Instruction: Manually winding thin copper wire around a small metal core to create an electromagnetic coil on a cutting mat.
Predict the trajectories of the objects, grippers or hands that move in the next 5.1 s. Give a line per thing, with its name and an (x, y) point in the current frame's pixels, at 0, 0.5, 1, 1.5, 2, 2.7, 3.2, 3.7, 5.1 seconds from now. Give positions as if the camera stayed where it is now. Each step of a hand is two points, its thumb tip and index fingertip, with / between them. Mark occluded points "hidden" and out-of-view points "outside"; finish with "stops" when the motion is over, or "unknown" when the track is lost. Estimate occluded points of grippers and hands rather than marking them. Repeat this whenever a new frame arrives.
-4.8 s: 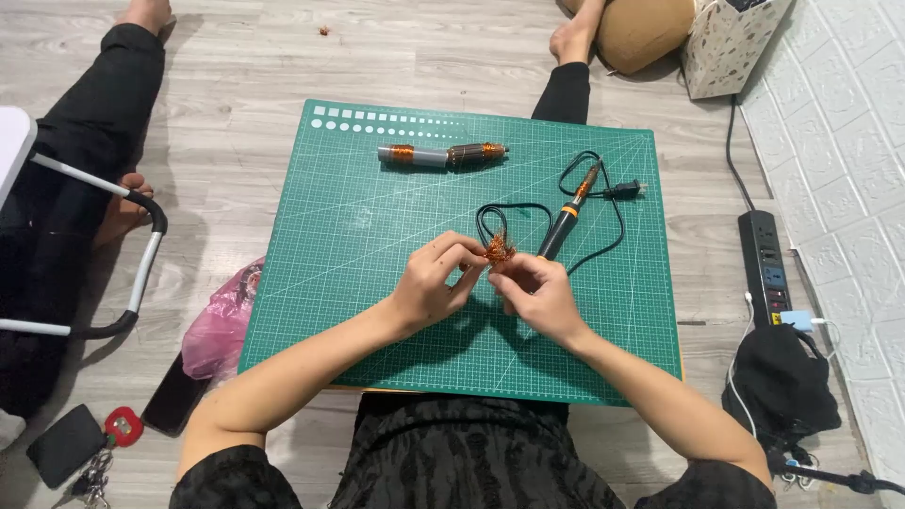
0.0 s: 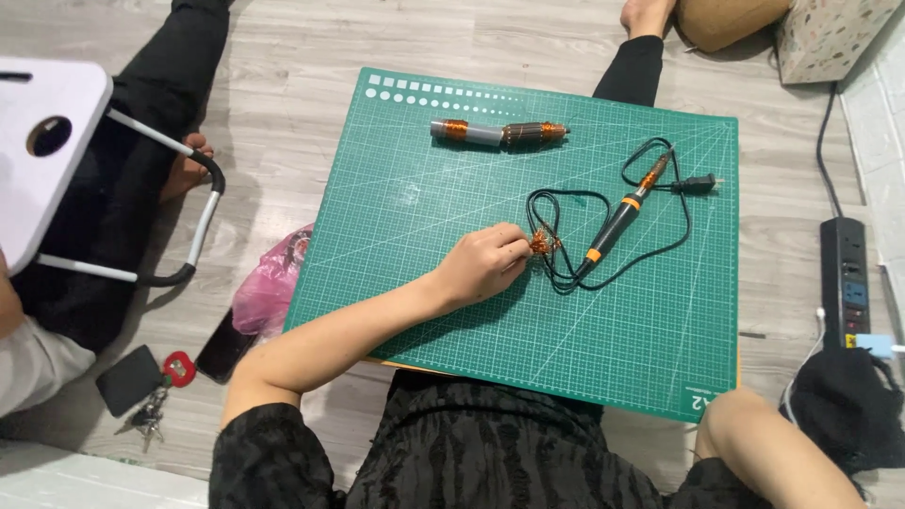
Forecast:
left hand: (522, 248)/(519, 258) (522, 249)/(522, 249) (528, 235)/(531, 246) (528, 240)/(535, 247) (525, 231)/(525, 231) (524, 238)/(534, 234) (517, 237)/(521, 233) (517, 247)/(519, 230) (528, 262)/(526, 237)

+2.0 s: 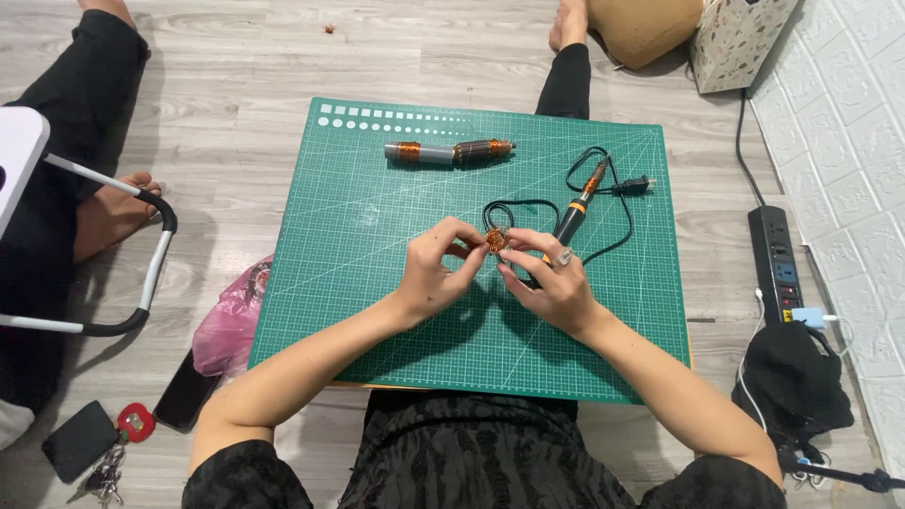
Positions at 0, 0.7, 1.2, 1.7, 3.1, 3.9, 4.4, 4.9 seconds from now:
small tangled copper wire coil: (495, 242) (494, 251) (492, 249) (495, 254) (502, 265) (504, 260) (509, 294) (506, 339)
left hand: (484, 242)/(484, 241) (484, 249)/(492, 243) (477, 248)/(480, 244) (479, 258)/(480, 242) (490, 271)/(486, 247) (492, 260)/(495, 256) (499, 299)/(502, 274) (500, 337)/(500, 301)
right hand: (502, 261)/(500, 249) (499, 256)/(497, 257) (496, 259)/(494, 264) (497, 268)/(494, 269) (510, 267)/(502, 253) (502, 270)/(500, 248) (511, 303)/(510, 289) (510, 344)/(502, 334)

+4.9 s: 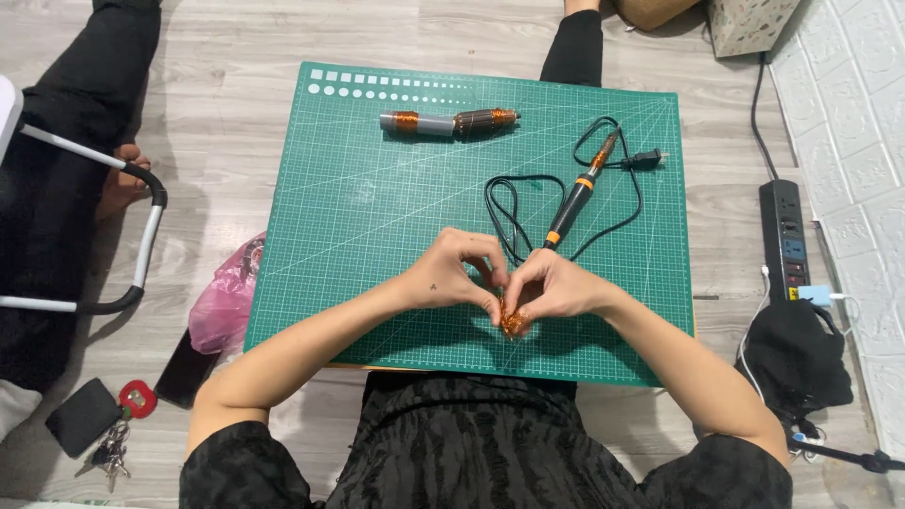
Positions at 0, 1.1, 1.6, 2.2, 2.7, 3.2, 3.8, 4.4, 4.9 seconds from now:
small tangled copper wire coil: (512, 322) (502, 240) (506, 232) (509, 234) stops
left hand: (506, 320)/(506, 283) (506, 244)/(505, 234) (509, 238)/(507, 208) (509, 242)/(509, 224) (507, 240)/(510, 223) (506, 241)/(507, 229) (503, 239)/(506, 226) (509, 233)/(515, 220) (509, 233)/(514, 221)
right hand: (515, 327)/(507, 317) (509, 254)/(504, 235) (506, 248)/(510, 223) (510, 250)/(511, 226) (515, 242)/(511, 225) (517, 243)/(516, 232) (514, 243)/(514, 228) (531, 232)/(524, 223) (533, 235)/(532, 229)

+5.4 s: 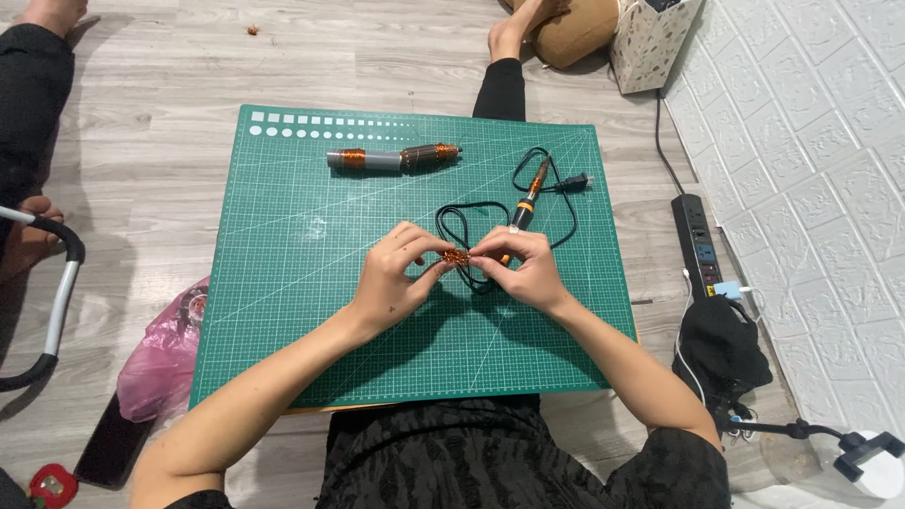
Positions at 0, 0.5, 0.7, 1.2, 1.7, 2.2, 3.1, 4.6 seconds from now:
right hand: (473, 259)/(471, 255) (472, 257)/(470, 253) (505, 242)/(491, 232) (472, 267)/(473, 238) (468, 263)/(468, 254) (471, 258)/(468, 259) (473, 255)/(475, 267) (475, 255)/(479, 274)

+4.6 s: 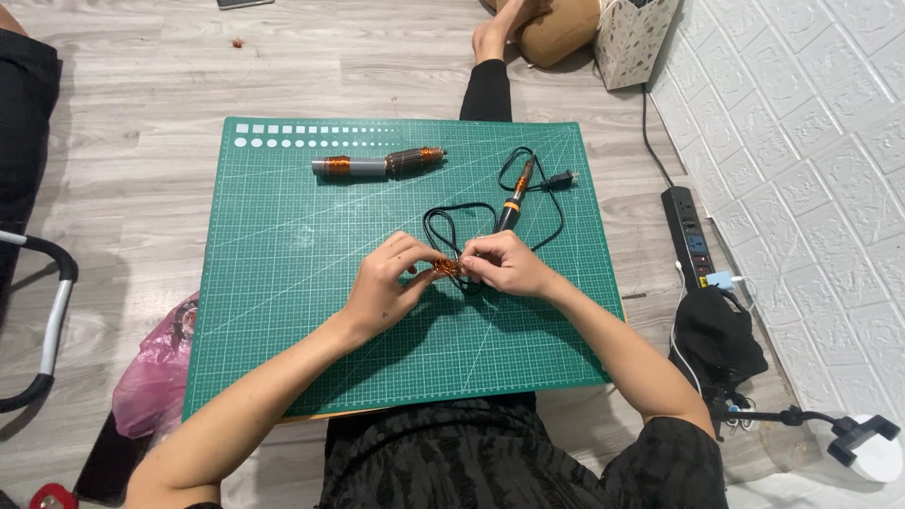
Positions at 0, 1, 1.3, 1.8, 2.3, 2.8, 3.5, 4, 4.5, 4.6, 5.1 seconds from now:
left hand: (442, 268)/(443, 258) (438, 268)/(441, 258) (442, 272)/(443, 262) (444, 274)/(442, 264) (442, 273)/(443, 263) (439, 275)/(439, 267) (441, 271)/(444, 263) (441, 273)/(441, 265) (441, 277)/(443, 270) (440, 276)/(441, 271) (437, 264)/(439, 240)
right hand: (462, 256)/(466, 275) (459, 258)/(454, 263) (461, 266)/(457, 272) (460, 269)/(453, 271) (460, 266)/(454, 264) (449, 272)/(451, 273) (449, 277)/(450, 264) (451, 272)/(454, 274) (450, 269)/(455, 279) (449, 267)/(453, 277) (446, 264)/(448, 264)

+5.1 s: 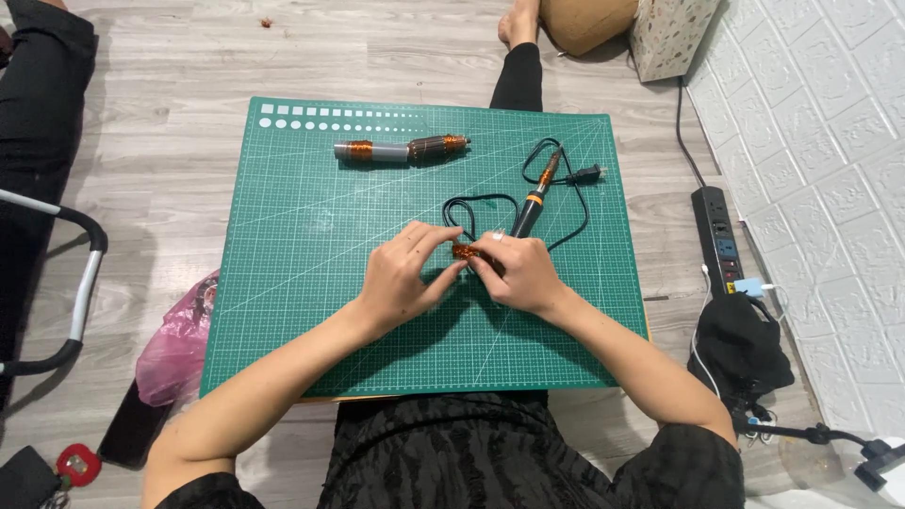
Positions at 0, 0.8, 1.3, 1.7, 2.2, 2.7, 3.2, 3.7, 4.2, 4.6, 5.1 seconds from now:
left hand: (459, 257)/(463, 232) (464, 265)/(466, 253) (464, 265)/(464, 253) (464, 266)/(467, 257) (462, 270)/(461, 257) (467, 275)/(465, 262) (469, 277)/(469, 265) (470, 275)/(463, 262) (465, 270)/(456, 270) stops
right hand: (469, 256)/(470, 256) (470, 260)/(470, 265) (466, 271)/(465, 260) (468, 278)/(468, 262) (466, 265)/(482, 280) (472, 262)/(482, 285) (471, 264)/(481, 278) (473, 258)/(484, 281) (470, 260)/(484, 277) (469, 260)/(483, 275) (471, 259)/(478, 272)

